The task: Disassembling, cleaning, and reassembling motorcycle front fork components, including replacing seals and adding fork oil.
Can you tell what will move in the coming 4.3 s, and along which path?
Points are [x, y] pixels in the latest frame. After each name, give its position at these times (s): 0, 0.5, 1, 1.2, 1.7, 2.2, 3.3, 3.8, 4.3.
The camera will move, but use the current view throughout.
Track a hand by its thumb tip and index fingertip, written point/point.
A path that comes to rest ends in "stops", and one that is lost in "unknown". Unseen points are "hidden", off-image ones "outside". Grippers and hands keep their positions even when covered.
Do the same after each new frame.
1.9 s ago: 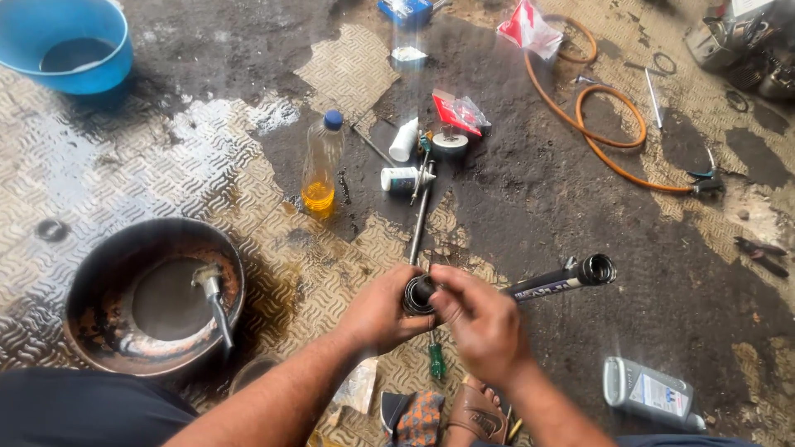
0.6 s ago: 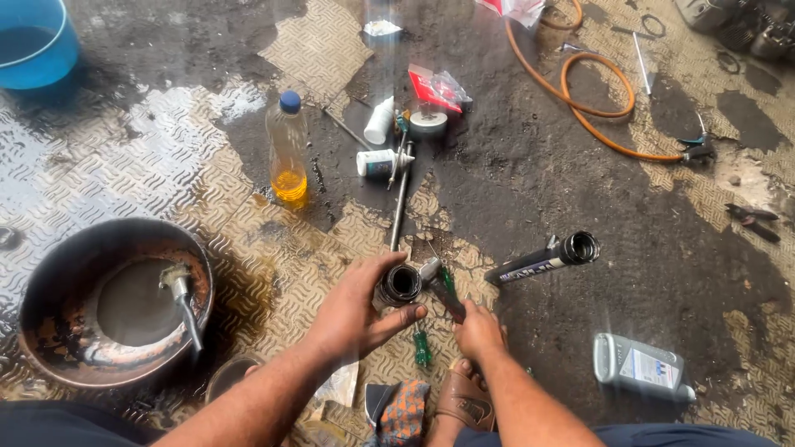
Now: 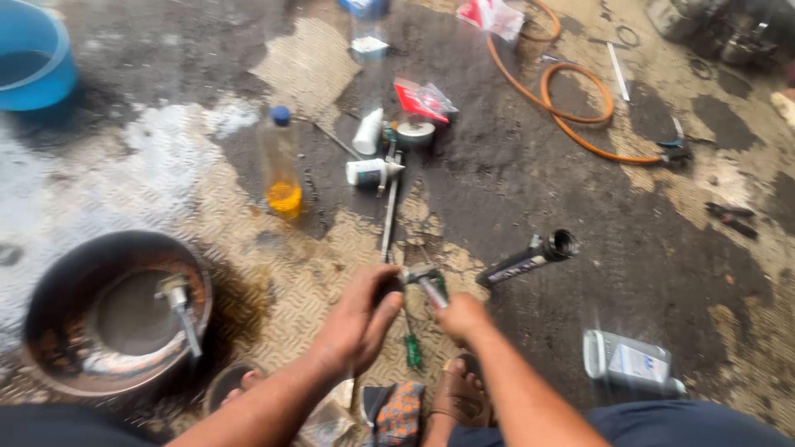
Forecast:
black fork outer tube: [390, 288] [391, 294] [393, 298] [390, 298] [388, 304] [388, 299] [395, 295] stops
steel hammer with red handle: [434, 291] [530, 262] [473, 317] [450, 317] [445, 318] [459, 317] [454, 316] [446, 327] [443, 327]
left hand: [398, 302]/[391, 269] [413, 318]/[396, 269] [411, 323]/[397, 270] [410, 326]/[399, 273] [408, 329]/[399, 283] [408, 329]/[402, 284] [407, 320]/[403, 274] [402, 308]/[405, 268] [403, 303]/[406, 271]
right hand: [436, 313]/[445, 309] [509, 291]/[508, 266] [450, 311]/[455, 300] [428, 326]/[435, 300] [428, 322]/[437, 305] [438, 326]/[440, 303] [421, 290]/[429, 287] [428, 270]/[414, 276] [417, 278]/[415, 279]

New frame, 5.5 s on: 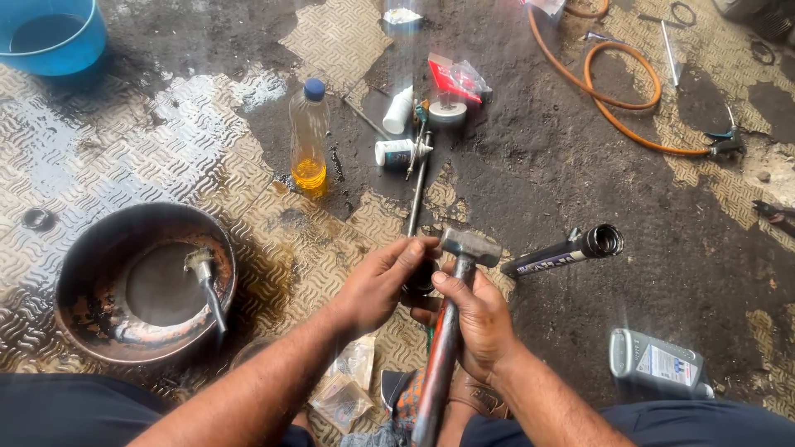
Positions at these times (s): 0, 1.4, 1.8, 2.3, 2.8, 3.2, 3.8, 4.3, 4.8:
steel hammer with red handle: [450, 317] [467, 290] [468, 286] [477, 288] [475, 290] [467, 309] [481, 291] [460, 299] [488, 283]
left hand: [419, 251]/[439, 258] [408, 244]/[418, 251] [410, 245]/[419, 253] [412, 248]/[420, 259] stops
right hand: [442, 276]/[433, 266] [458, 292]/[464, 279] [461, 296]/[469, 284] [463, 291]/[467, 280] [450, 274]/[454, 271] [437, 274]/[441, 271] [470, 307]/[479, 292] [456, 304]/[466, 283] [459, 297]/[469, 306]

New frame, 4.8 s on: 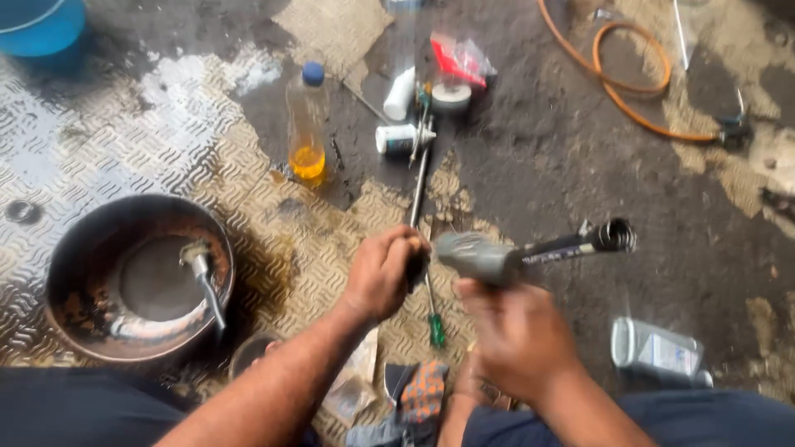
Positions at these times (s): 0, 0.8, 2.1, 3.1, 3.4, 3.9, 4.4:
black fork outer tube: [417, 261] [407, 265] [410, 265] [416, 278] [412, 271] [405, 266] [404, 268]
steel hammer with red handle: [487, 276] [443, 311] [455, 285] [458, 303] [445, 310] [447, 291] [471, 274]
left hand: [409, 244]/[420, 254] [391, 253]/[406, 248] [404, 241]/[419, 260] [417, 247]/[423, 264] [403, 242]/[411, 249] [394, 237]/[411, 253] [392, 241]/[407, 256]
right hand: [457, 290]/[468, 299] [418, 268]/[430, 261] [463, 294]/[463, 297] [421, 276]/[430, 269] [415, 272]/[424, 277] [438, 295]/[447, 296] [462, 279]/[459, 281]

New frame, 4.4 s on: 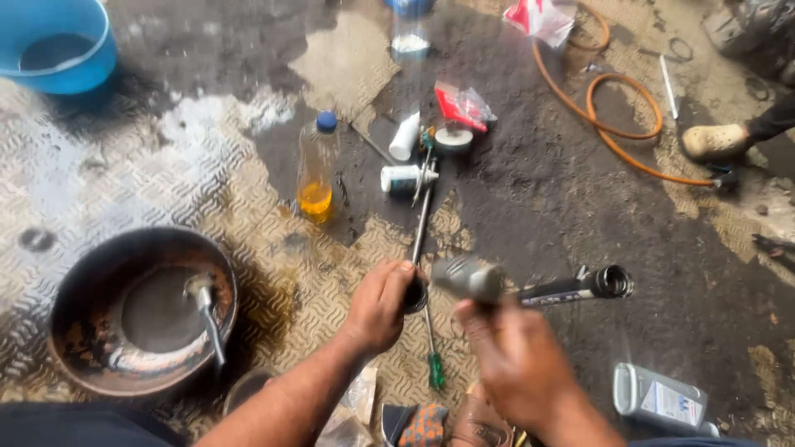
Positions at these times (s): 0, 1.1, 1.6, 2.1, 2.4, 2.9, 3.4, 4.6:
black fork outer tube: [414, 294] [411, 303] [421, 303] [417, 308] [418, 294] [409, 298] [408, 303] [422, 312]
steel hammer with red handle: [479, 300] [446, 339] [459, 320] [477, 318] [456, 329] [507, 316] [476, 320] [411, 388]
black fork seal ring: [414, 292] [411, 299] [414, 303] [418, 306] [418, 292] [411, 296] [408, 300] [423, 310]
left hand: [404, 268]/[417, 283] [393, 277]/[408, 275] [420, 284]/[416, 302] [413, 272]/[421, 308] [398, 272]/[413, 269] [396, 274]/[410, 292] [397, 277]/[417, 293] [432, 335]/[426, 302]
right hand: [471, 305]/[468, 308] [420, 301]/[429, 307] [472, 319]/[471, 326] [453, 315]/[452, 307] [429, 291]/[430, 295] [477, 320]/[468, 318] [456, 305]/[457, 316] [433, 299]/[442, 292]

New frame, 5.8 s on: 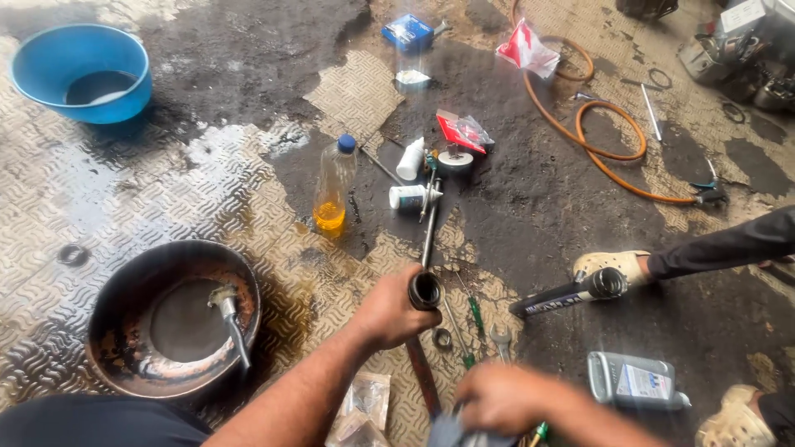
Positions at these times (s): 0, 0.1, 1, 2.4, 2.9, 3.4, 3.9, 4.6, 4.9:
black fork outer tube: [425, 292] [433, 304] [364, 310] [389, 279] [384, 310] [398, 314] [466, 350] [380, 292] [447, 303]
grey and orange patterned rag: [462, 432] [478, 380] [479, 384] [496, 326] [498, 401] [510, 437] [524, 355] [474, 348] [588, 337]
left hand: [435, 313]/[425, 293] [439, 327]/[433, 303] [458, 363]/[459, 335] [485, 323]/[493, 298] [489, 349]/[482, 325] [489, 376]/[494, 349] [481, 408]/[500, 380] [450, 327]/[460, 316] [455, 324]/[449, 292]
right hand: [470, 416]/[467, 405] [493, 363]/[485, 348] [481, 380]/[480, 362] [499, 334]/[489, 326] [514, 372]/[503, 349] [542, 389]/[519, 369] [589, 347]/[561, 319] [488, 345]/[488, 344] [590, 330]/[577, 316]

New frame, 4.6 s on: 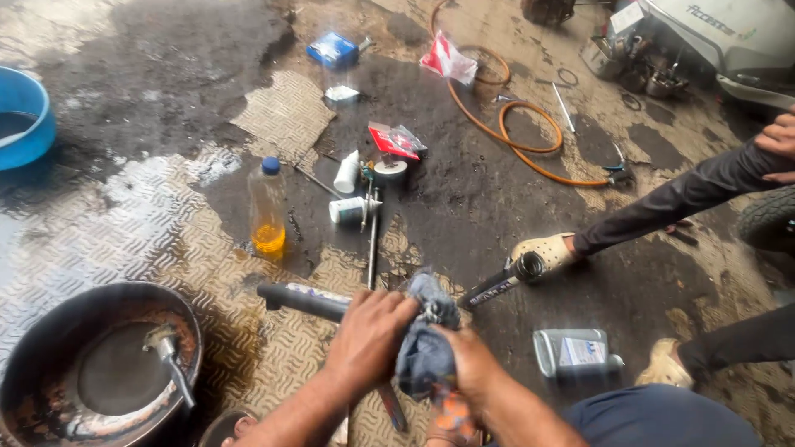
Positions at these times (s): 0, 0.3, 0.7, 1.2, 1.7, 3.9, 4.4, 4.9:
black fork outer tube: [329, 305] [396, 307] [368, 335] [368, 313] [382, 305] hidden hidden hidden
grey and orange patterned rag: [429, 348] [521, 320] [376, 297] [471, 338] [475, 336] hidden hidden hidden
left hand: [401, 330]/[409, 318] [406, 327]/[397, 296] [392, 337]/[389, 322] [404, 336]/[377, 295] [402, 330]/[380, 287] outside outside outside
right hand: [446, 343]/[446, 343] [529, 314]/[518, 303] [392, 309]/[399, 304] [483, 346]/[499, 333] [507, 347]/[478, 331] unknown

